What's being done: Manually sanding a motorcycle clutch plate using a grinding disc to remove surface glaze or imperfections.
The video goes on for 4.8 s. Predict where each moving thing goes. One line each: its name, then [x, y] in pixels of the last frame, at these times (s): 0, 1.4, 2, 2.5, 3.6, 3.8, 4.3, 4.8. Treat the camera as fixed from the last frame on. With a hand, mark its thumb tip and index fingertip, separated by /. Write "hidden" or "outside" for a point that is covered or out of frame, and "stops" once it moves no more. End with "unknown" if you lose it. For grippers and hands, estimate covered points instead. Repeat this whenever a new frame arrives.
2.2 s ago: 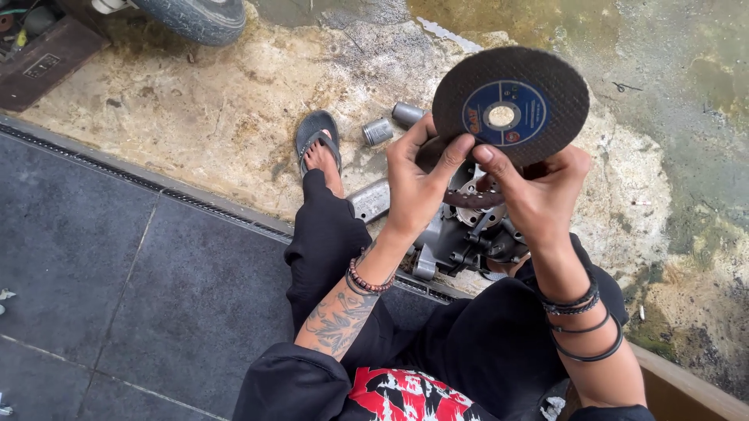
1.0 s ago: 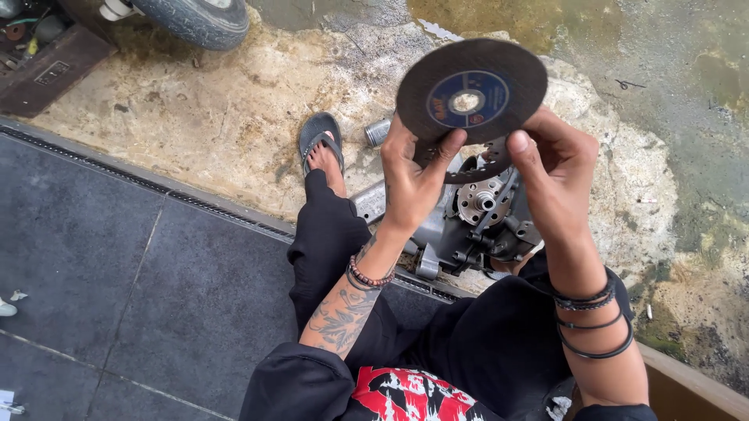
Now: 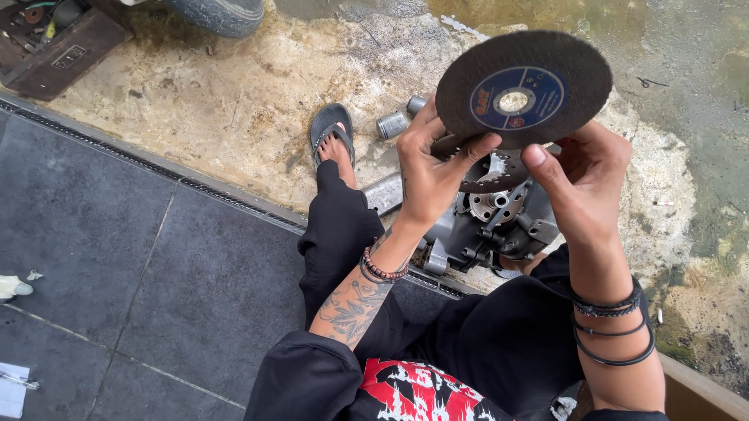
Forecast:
black grinding disc with blue label: [521, 94] [526, 101] [534, 107] [539, 99] [561, 95] [630, 84] [591, 118] [561, 129]
toothed metal clutch plate: [482, 159] [480, 153] [482, 155] [482, 166] [485, 168] [483, 155] [481, 141] [454, 132]
left hand: [501, 143]/[490, 130] [503, 143]/[488, 127] [506, 148]/[494, 127] [491, 135]/[492, 132] [499, 148]/[476, 159] [471, 125]/[470, 132] [430, 107]/[455, 119] [405, 104]/[452, 56]
right hand: [529, 148]/[531, 129] [526, 144]/[529, 121] [516, 151]/[524, 129] [515, 153]/[525, 135] [562, 124]/[570, 111] [600, 117]/[634, 93] [624, 116]/[610, 119] [545, 147]/[612, 88]

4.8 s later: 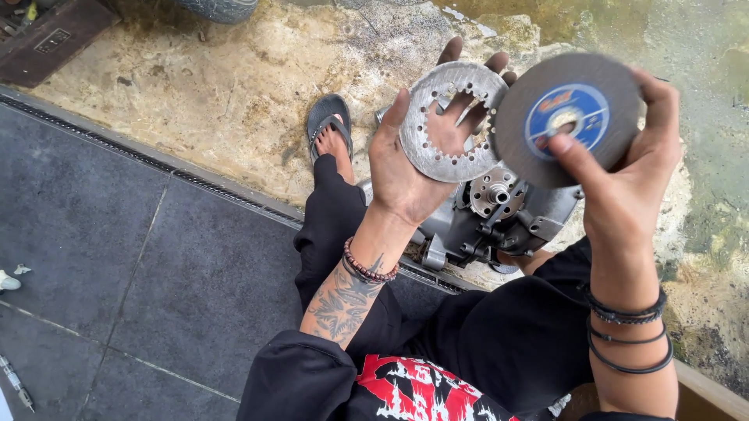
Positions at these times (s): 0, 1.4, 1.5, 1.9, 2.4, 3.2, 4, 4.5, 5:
black grinding disc with blue label: [568, 120] [510, 215] [532, 193] [512, 202] [510, 200] [467, 234] [578, 162] [641, 157] [537, 188]
toothed metal clutch plate: [456, 123] [450, 145] [453, 144] [448, 143] [433, 160] [424, 154] [462, 126] [519, 131] [457, 140]
left hand: [406, 94]/[455, 42] [413, 141]/[430, 91] [414, 144]/[430, 92] [414, 146]/[428, 91] [394, 114]/[394, 135] [382, 113]/[384, 128] [423, 119]/[483, 45] [501, 134]/[521, 104] [411, 112]/[433, 86]
right hand: [550, 139]/[622, 77] [466, 253]/[478, 193] [481, 225]/[500, 167] [467, 245]/[482, 182] [466, 241]/[479, 178] [426, 276]/[435, 216] [663, 167]/[589, 108] [743, 172]/[649, 94] [485, 226]/[513, 152]

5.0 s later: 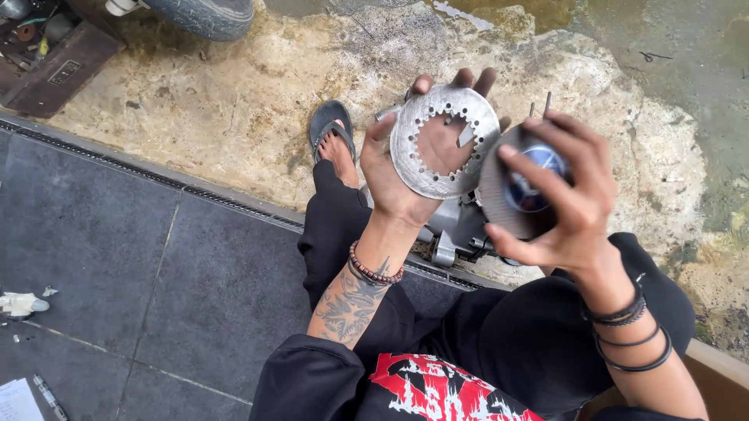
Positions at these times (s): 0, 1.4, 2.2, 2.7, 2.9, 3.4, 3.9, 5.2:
black grinding disc with blue label: [530, 184] [482, 215] [620, 140] [558, 168] [497, 195] [484, 219] [483, 228] [540, 179]
toothed metal clutch plate: [445, 143] [424, 155] [502, 151] [451, 153] [431, 158] [423, 159] [429, 157] [451, 162]
left hand: [397, 119]/[416, 92] [386, 125]/[386, 127] [462, 184]/[482, 60] [407, 153]/[433, 87] [390, 161]/[399, 108] [382, 164]/[391, 115] [388, 162]/[401, 106] [407, 154]/[446, 83]
right hand: [481, 225]/[503, 150] [447, 257]/[452, 190] [704, 172]/[654, 107] [524, 223]/[542, 131] [455, 242]/[460, 174] [450, 266]/[454, 201] [453, 275]/[455, 215] [507, 218]/[518, 159]

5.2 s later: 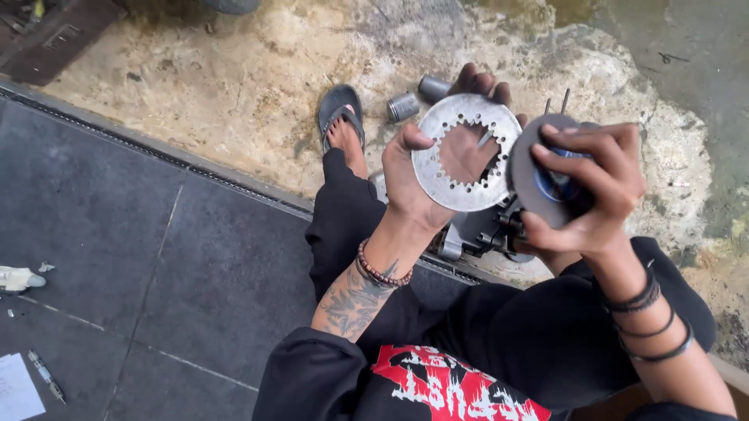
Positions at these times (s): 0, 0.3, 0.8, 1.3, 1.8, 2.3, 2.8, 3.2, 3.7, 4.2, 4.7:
black grinding disc with blue label: [556, 174] [602, 157] [591, 147] [607, 151] [592, 183] [567, 186] [623, 168] [618, 178] [595, 176] [634, 158] [630, 164]
toothed metal clutch plate: [468, 152] [474, 137] [502, 125] [471, 109] [439, 106] [453, 115] [507, 132] [505, 140] [485, 144] [536, 107] [536, 104]
left hand: [422, 142]/[467, 70] [436, 113]/[462, 51] [486, 125]/[478, 92] [431, 107]/[451, 75] [380, 91]/[414, 83] [384, 102]/[427, 90] [451, 143]/[479, 129] [446, 149]/[452, 142] [482, 138]/[475, 112] [494, 141]/[479, 102] [512, 150]/[497, 101]
right hand: [520, 213]/[535, 153] [688, 150]/[602, 101] [674, 131]/[599, 94] [705, 138]/[609, 90] [701, 158]/[564, 120] [661, 159]/[546, 125] [704, 141]/[611, 118] [697, 149]/[612, 130] [665, 155]/[579, 128] [638, 150]/[611, 106] [638, 154]/[608, 113]

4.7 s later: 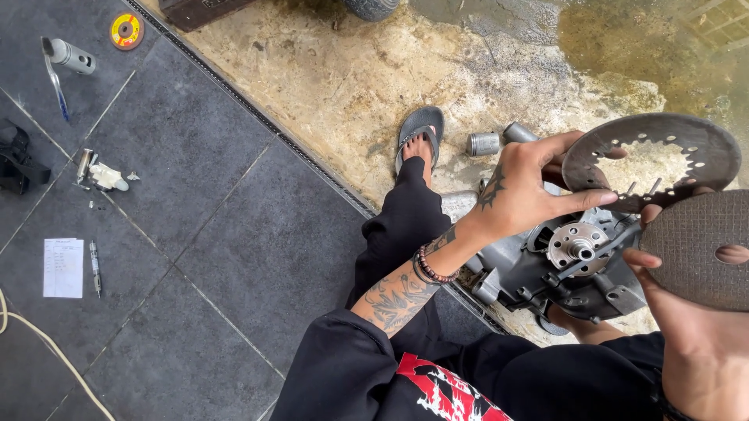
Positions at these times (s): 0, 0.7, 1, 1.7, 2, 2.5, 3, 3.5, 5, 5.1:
black grinding disc with blue label: [723, 250] [707, 248] [678, 251] [684, 240] [506, 225] [319, 291] [319, 298] [320, 297] [304, 344] [281, 316]
toothed metal clutch plate: [650, 164] [621, 168] [586, 183] [580, 192] [398, 215] [245, 293] [251, 302] [271, 294] [233, 320] [222, 325]
left hand: [609, 199]/[610, 150] [587, 174]/[587, 113] [594, 182]/[598, 113] [568, 205]/[614, 170] [363, 214]/[393, 173] [213, 304]/[205, 258] [225, 314]/[216, 270] [238, 312]/[253, 259] [203, 341]/[195, 292] [193, 347]/[182, 300]
right hand: [736, 243]/[714, 195] outside/[699, 198] outside/[673, 196] [662, 210]/[613, 175] [518, 275]/[477, 197] [335, 339]/[292, 293] [334, 343]/[295, 289] [336, 348]/[296, 296] [328, 398]/[277, 350] [299, 359]/[260, 320]

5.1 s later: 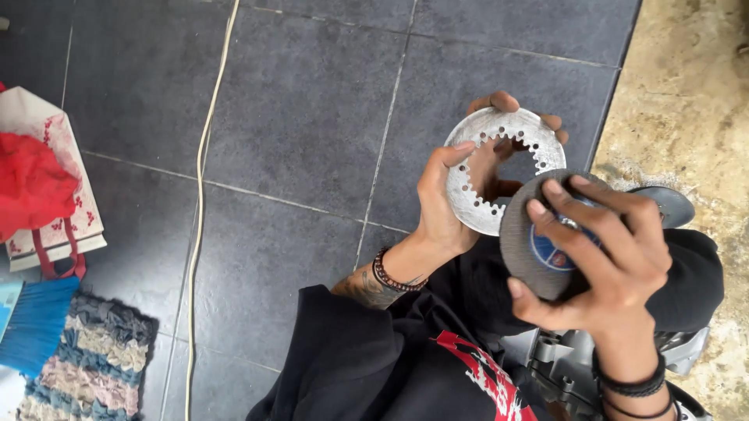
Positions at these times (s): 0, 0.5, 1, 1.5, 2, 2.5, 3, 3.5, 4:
black grinding disc with blue label: [556, 236] [483, 231] [421, 247] [401, 239] [562, 291] outside outside outside outside
toothed metal clutch plate: [504, 170] [430, 144] [368, 141] [357, 149] [494, 199] outside outside outside outside
left hand: [465, 149]/[510, 106] [387, 131]/[414, 78] [322, 135]/[341, 71] [310, 138]/[329, 77] [461, 164]/[515, 125] outside outside outside outside
right hand: [507, 270]/[531, 209] [448, 265]/[454, 202] [393, 281]/[390, 223] [372, 272]/[369, 212] [508, 318]/[536, 254] outside outside outside outside

